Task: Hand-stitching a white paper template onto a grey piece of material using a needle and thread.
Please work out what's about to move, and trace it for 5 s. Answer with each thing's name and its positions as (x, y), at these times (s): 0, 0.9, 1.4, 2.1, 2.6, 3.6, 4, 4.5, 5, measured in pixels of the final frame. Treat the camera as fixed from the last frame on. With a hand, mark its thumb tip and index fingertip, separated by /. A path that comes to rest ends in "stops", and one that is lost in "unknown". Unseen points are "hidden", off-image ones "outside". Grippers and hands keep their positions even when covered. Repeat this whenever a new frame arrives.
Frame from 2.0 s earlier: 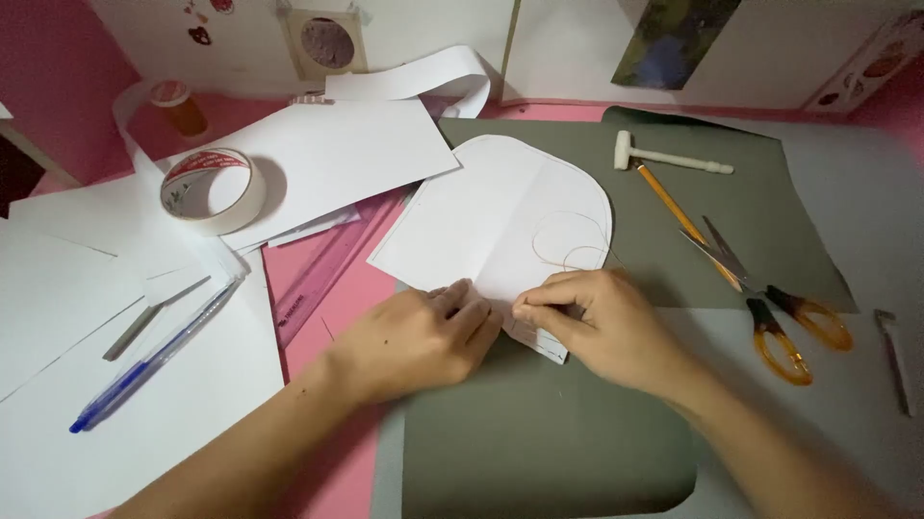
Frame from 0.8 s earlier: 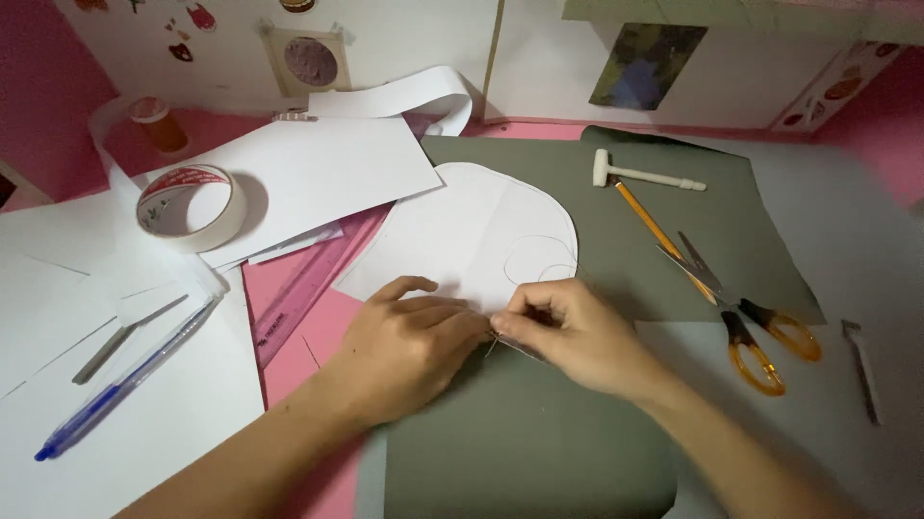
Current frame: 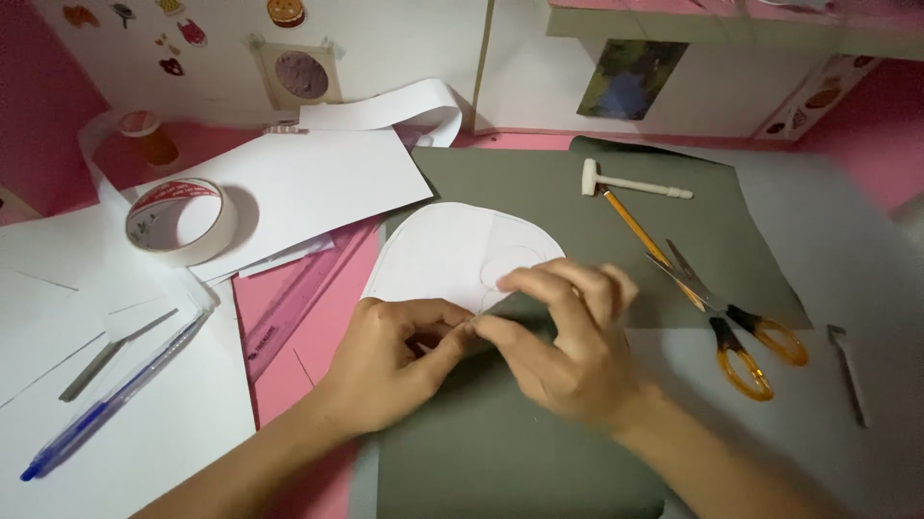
white paper template with grey backing: (465, 277) (461, 273) (452, 259) (460, 270) (448, 260) (452, 266) (460, 289) stops
sewing needle with thread: (474, 326) (518, 293) (738, 241) (504, 302) (771, 251) (605, 221) (645, 263) (505, 338) (516, 372)
left hand: (464, 330)/(480, 344) (457, 321)/(470, 326) (415, 269)/(426, 282) (464, 310)/(472, 329) (432, 289)/(441, 309) (459, 316)/(462, 318) (491, 395)/(497, 375) (490, 387)/(489, 359) (489, 396)/(496, 361)
right hand: (501, 308)/(482, 322) (533, 298)/(521, 311) (774, 220)/(798, 226) (518, 301)/(516, 300) (833, 193)/(831, 234) (605, 221)/(610, 231) (677, 241)/(687, 199) (531, 338)/(506, 353) (534, 372)/(546, 381)

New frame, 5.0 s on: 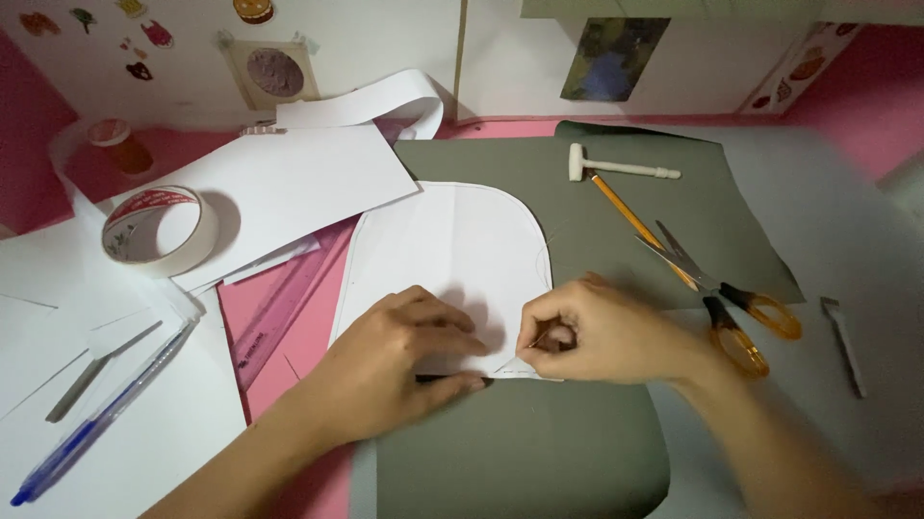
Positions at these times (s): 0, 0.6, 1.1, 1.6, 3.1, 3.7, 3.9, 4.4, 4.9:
sewing needle with thread: (508, 362) (490, 358) (492, 360) (491, 363) (493, 344) (513, 283) (482, 294) (477, 298) (464, 306)
left hand: (482, 388)/(487, 353) (479, 386)/(497, 376) (473, 384)/(487, 376) (484, 372)/(484, 365) (475, 359)/(485, 351) (446, 308)/(457, 318) (451, 305)/(463, 310) (450, 311)/(463, 309) (450, 319)/(465, 307)
right hand: (526, 361)/(538, 370) (499, 350)/(488, 359) (497, 351)/(488, 362) (501, 352)/(491, 362) (497, 338)/(500, 354) (520, 285)/(506, 271) (497, 294)/(478, 288) (493, 296)/(477, 295) (485, 306)/(464, 307)

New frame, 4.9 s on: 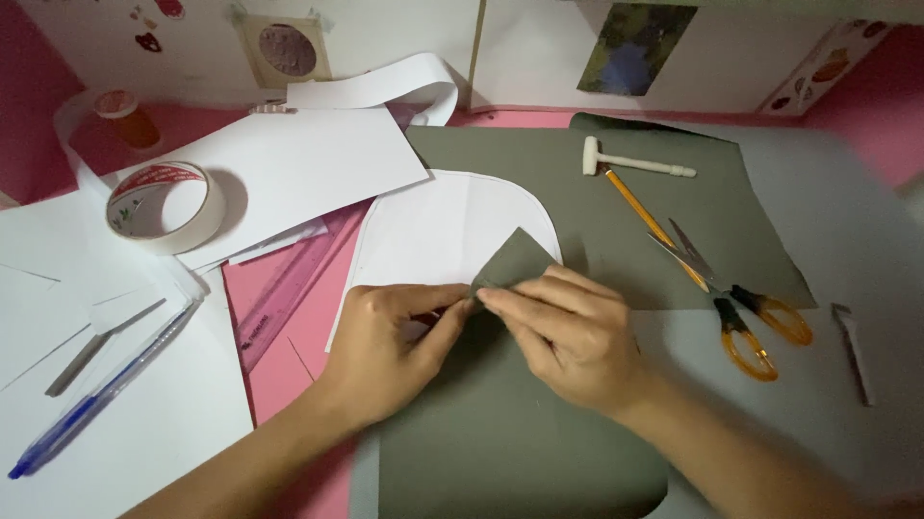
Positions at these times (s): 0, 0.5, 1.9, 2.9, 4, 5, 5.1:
white paper template with grey backing: (455, 255) (460, 254) (466, 247) (444, 242) (440, 245) (456, 219) (461, 215)
sewing needle with thread: (476, 296) (487, 285) hidden hidden (491, 302) (706, 163) (606, 189)
left hand: (460, 309)/(475, 297) (469, 303)/(468, 294) (476, 328)/(479, 314) (468, 306)/(487, 304) (468, 315)/(490, 308) (451, 287)/(466, 289) (468, 285)/(479, 292)
right hand: (497, 296)/(476, 296) (500, 290)/(487, 288) (509, 311)/(506, 346) (505, 317)/(489, 333) (494, 313)/(499, 319) (711, 158)/(719, 164) (604, 191)/(602, 191)

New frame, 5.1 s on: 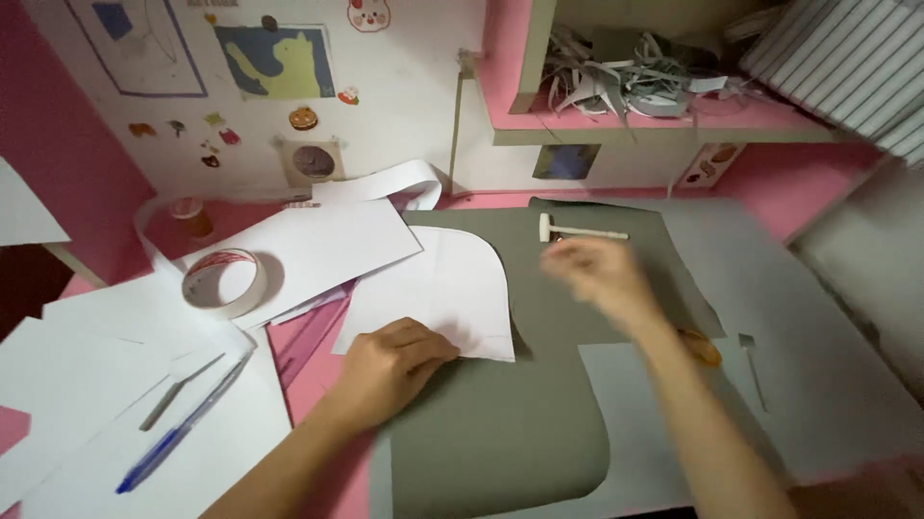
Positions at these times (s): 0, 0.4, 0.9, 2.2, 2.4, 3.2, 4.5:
white paper template with grey backing: (433, 296) (437, 291) (429, 295) (424, 294) (427, 302) (423, 302) (416, 306)
sewing needle with thread: (546, 259) (509, 257) (575, 233) (557, 253) (563, 252) (488, 329) (592, 227)
left hand: (444, 350)/(453, 354) (446, 353)/(457, 358) (440, 367)/(453, 367) (448, 357)/(455, 358) (451, 378)/(459, 374) (459, 354)/(468, 355) (478, 420)/(503, 339)
right hand: (544, 262)/(544, 261) (504, 258)/(515, 268) (562, 236)/(564, 239) (544, 254)/(539, 261) (550, 248)/(546, 252) (493, 298)/(481, 286) (600, 212)/(617, 202)

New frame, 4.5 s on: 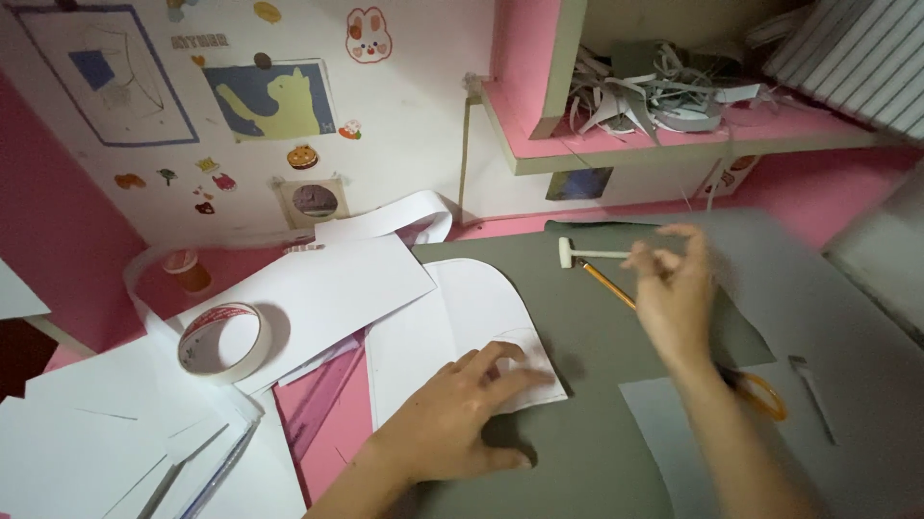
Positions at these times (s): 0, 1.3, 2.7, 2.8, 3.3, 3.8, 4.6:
white paper template with grey backing: (456, 343) (460, 343) (450, 342) (450, 341) (450, 342) (451, 341) (464, 325)
sewing needle with thread: (630, 259) (501, 398) (497, 406) (499, 399) (500, 384) (504, 382) (510, 373)
left hand: (526, 465)/(549, 378) (462, 347)/(448, 340) (491, 424)/(493, 414) (494, 421)/(469, 421) (481, 409)/(462, 431) (460, 407)/(470, 428) (495, 384)/(483, 400)
right hand: (637, 245)/(655, 234) (501, 389)/(498, 393) (501, 401)/(507, 409) (506, 395)/(531, 403) (509, 383)/(530, 402) (520, 384)/(532, 402) (509, 365)/(512, 377)

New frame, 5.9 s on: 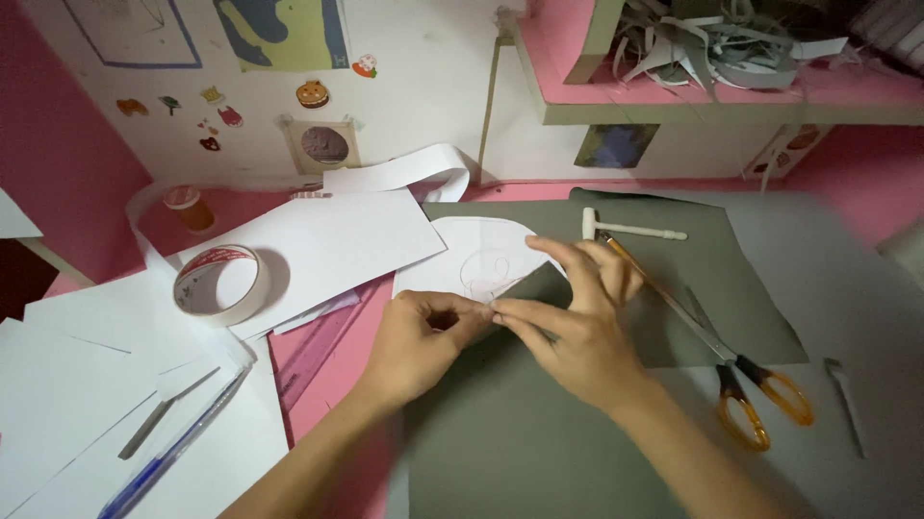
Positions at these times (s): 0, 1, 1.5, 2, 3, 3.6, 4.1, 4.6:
white paper template with grey backing: (476, 277) (492, 274) (482, 273) (480, 260) (481, 264) (487, 293) (480, 290) (480, 288)
sewing needle with thread: (492, 307) (571, 259) (548, 287) (630, 255) (630, 254) (636, 261) (522, 353) (504, 352)
left hand: (486, 315)/(491, 316) (470, 293)/(471, 292) (480, 315)/(482, 307) (456, 295)/(458, 291) (467, 307)/(472, 301) (488, 373)/(502, 370) (492, 379)/(495, 356) (499, 366)/(496, 353)
right hand: (497, 307)/(495, 302) (569, 258)/(574, 260) (551, 293)/(550, 290) (646, 258)/(656, 224) (634, 258)/(647, 231) (660, 230)/(678, 212) (528, 349)/(526, 367) (516, 348)/(506, 353)

